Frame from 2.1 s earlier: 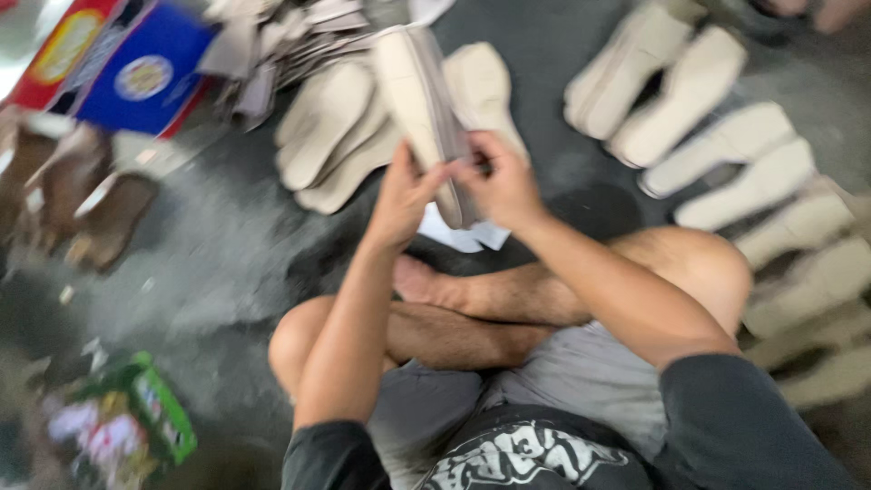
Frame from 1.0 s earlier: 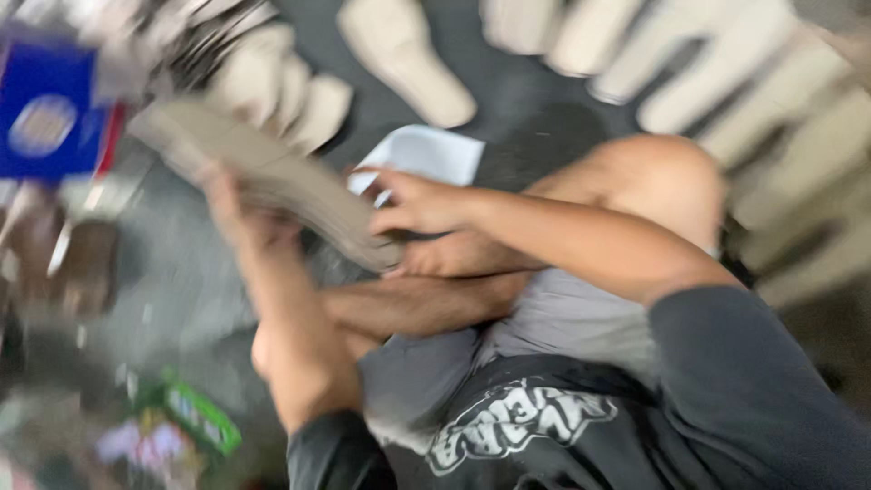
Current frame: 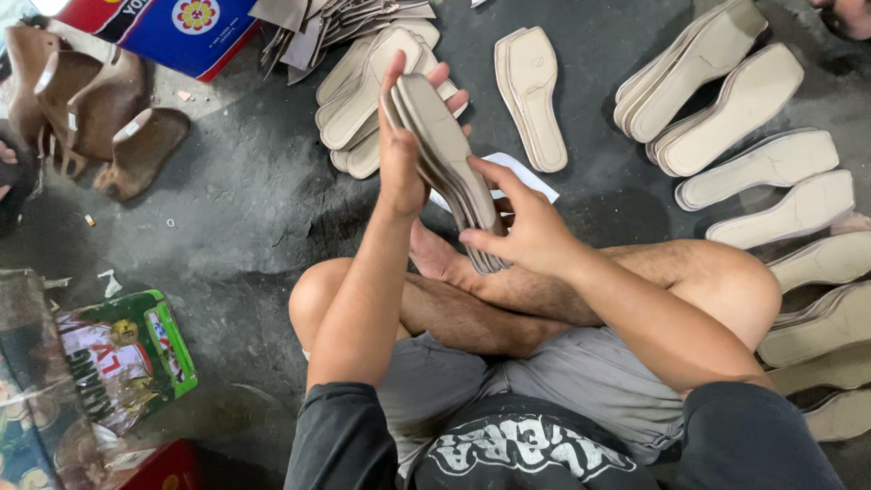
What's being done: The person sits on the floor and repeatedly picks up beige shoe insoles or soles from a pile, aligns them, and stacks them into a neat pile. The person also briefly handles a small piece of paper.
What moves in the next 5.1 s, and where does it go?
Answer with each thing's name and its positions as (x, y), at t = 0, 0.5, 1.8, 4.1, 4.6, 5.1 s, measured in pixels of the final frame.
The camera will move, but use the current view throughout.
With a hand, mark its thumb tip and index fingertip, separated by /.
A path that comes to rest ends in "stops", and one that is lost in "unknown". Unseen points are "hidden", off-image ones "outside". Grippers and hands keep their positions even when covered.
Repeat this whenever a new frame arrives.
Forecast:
stack of beige insoles: (446, 166) (485, 180) (391, 220) (463, 314) (460, 305) (461, 305)
single beige insole: hidden hidden (152, 233) (802, 395) hidden hidden
left hand: (405, 133)/(394, 58) (493, 139)/(427, 75) (231, 251)/(234, 208) (443, 366)/(466, 343) (446, 359)/(462, 334) (452, 361)/(466, 329)
right hand: (468, 239)/(476, 160) (499, 238)/(503, 157) (404, 274)/(405, 202) outside unknown

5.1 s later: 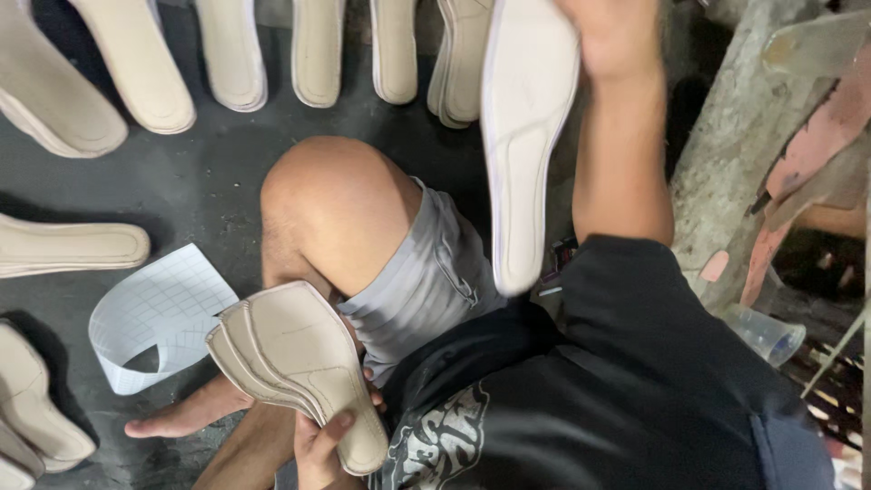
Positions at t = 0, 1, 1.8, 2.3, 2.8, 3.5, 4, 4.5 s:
stack of beige insoles: (306, 367) (305, 326) (167, 402) (225, 342) (244, 322) (191, 338) (176, 360) outside
single beige insole: hidden (376, 341) (223, 303) (359, 87) (415, 38) (342, 87) stops
left hand: (351, 415)/(341, 361) (418, 373)/(397, 332) (313, 343)/(271, 330) (319, 340)/(291, 310) (256, 358)/(303, 303) (246, 342)/(254, 297) (212, 381)/(239, 302) (64, 379)/(33, 370)

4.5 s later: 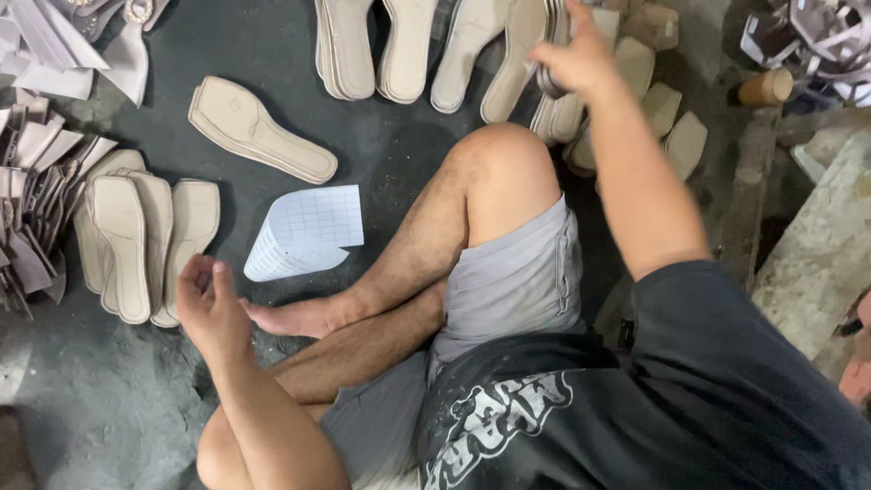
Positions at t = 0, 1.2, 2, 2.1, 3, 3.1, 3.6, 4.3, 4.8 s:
stack of beige insoles: (555, 48) (509, 43) stops
stack of beige insoles: (259, 132) (231, 138) (572, 38) (576, 53) stops
stack of beige insoles: (127, 245) (127, 245) (127, 245) (127, 245) (127, 245) (80, 232) outside (140, 148) (143, 154)
left hand: (219, 259)/(199, 245) (250, 248)/(221, 234) (337, 379)/(348, 355) outside/(412, 471) (179, 263)/(61, 267) (177, 265)/(86, 271) (82, 269)/(13, 294) (228, 213)/(156, 190) (242, 215)/(137, 191)
right hand: (531, 46)/outside (295, 180)/(247, 147) (550, 77)/(584, 34) (557, 40)/outside (253, 198)/(233, 170) (258, 199)/(236, 171) (244, 205)/(221, 183) (213, 170)/(190, 146) (231, 191)/(204, 146)

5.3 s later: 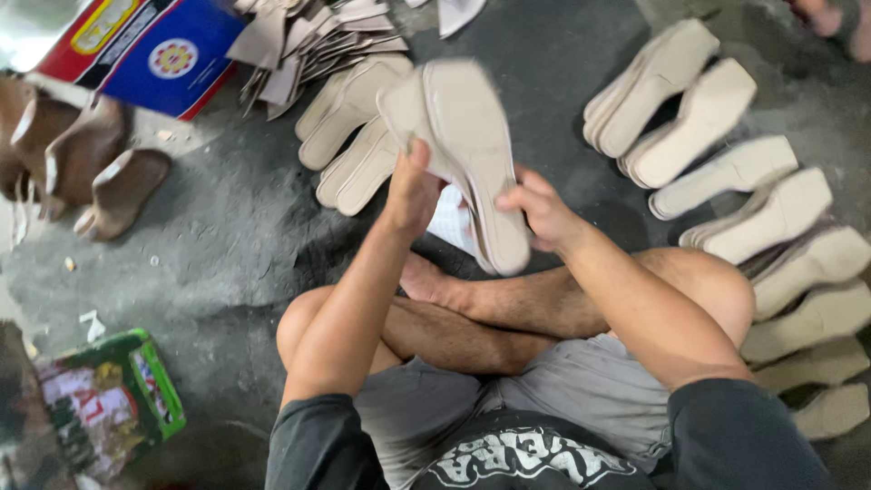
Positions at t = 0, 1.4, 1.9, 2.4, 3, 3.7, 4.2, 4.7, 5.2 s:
stack of beige insoles: (465, 157) outside outside outside (853, 412) stops
stack of beige insoles: (357, 170) (357, 170) (357, 170) (394, 143) (432, 104) (507, 124) (488, 119) (450, 169) (450, 180)
left hand: (431, 142)/(427, 108) (429, 169)/(446, 150) (436, 153)/(434, 135) (395, 187)/(361, 138) (428, 152)/(399, 129) (508, 170)/(493, 138) (472, 141)/(485, 137) (436, 120)/(407, 87) (437, 124)/(410, 93)
right hand: (500, 200)/(469, 176) (863, 405)/outside (855, 413)/outside (731, 176)/(773, 141) (502, 168)/(505, 139) (497, 182)/(514, 141) (502, 189)/(502, 151) (492, 221)/(486, 163) (476, 244)/(473, 176)

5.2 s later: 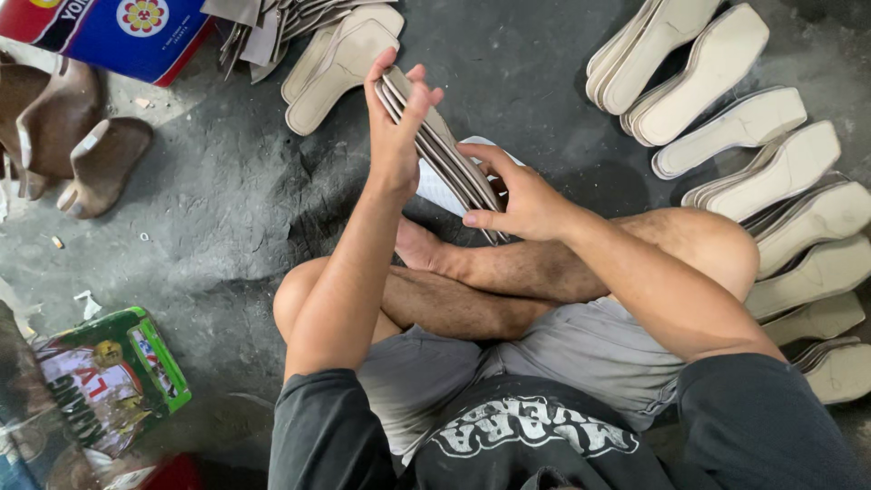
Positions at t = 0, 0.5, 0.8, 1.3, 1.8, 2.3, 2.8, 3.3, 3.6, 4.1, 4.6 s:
stack of beige insoles: (438, 152) (593, 115) (780, 131) (759, 114) stops
stack of beige insoles: (338, 68) (338, 68) (338, 68) (338, 68) (358, 84) (455, 87) (484, 97) (448, 132) (510, 137) outside (837, 268)
left hand: (419, 93)/(389, 58) (425, 101)/(397, 73) (423, 109)/(411, 86) (356, 86)/(329, 62) (359, 114)/(322, 86) (465, 125)/(457, 95) (470, 129)/(471, 103) (442, 125)/(424, 89) (427, 132)/(426, 100) (482, 146)/(455, 112) (477, 164)/(454, 93)
right hand: (468, 223)/(462, 148) (580, 175)/(606, 89) (749, 130)/(811, 96) (735, 108)/(771, 79) (530, 165)/(526, 127) (477, 190)/(493, 109) (496, 169)/(525, 69) (495, 222)/(485, 131) (545, 232)/(539, 141) (803, 317)/(870, 315) (866, 238)/outside

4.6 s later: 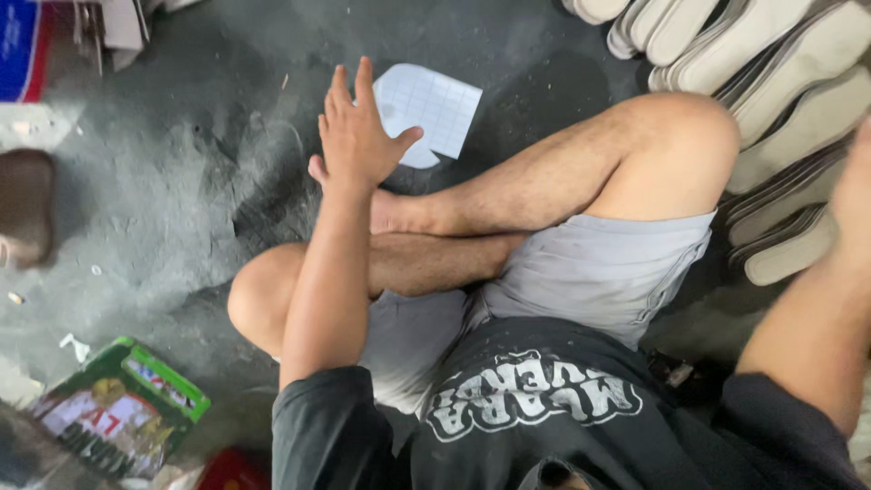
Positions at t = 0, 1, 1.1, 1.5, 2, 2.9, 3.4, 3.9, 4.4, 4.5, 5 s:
white sheet of label stickers: (425, 113) (430, 92) (427, 102) (439, 119) (439, 157) (429, 144) (452, 156) (443, 148) (436, 163) (436, 163) (446, 165)
small white label sticker: hidden hidden hidden hidden hidden (424, 84) (437, 87) (427, 54) (405, 47) (402, 56) (407, 64)
left hand: (408, 133)/(357, 59) (386, 136)/(295, 50) (383, 139)/(300, 52) (400, 127)/(367, 67) (424, 138)/(373, 63) (423, 142)/(423, 94) (427, 153)/(423, 97) (426, 143)/(409, 88) (431, 142)/(415, 108) (432, 139)/(419, 114) (438, 146)/(416, 109)
right hand: (849, 133)/(856, 124) (439, 139)/(425, 113) (443, 114)/(436, 95) (456, 79)/(458, 69) (421, 125)/(419, 105) (438, 88)/(441, 79) (454, 77)/(443, 69) (445, 89)/(441, 63) (432, 128)/(414, 54) (432, 130)/(411, 60) (436, 120)/(418, 65)

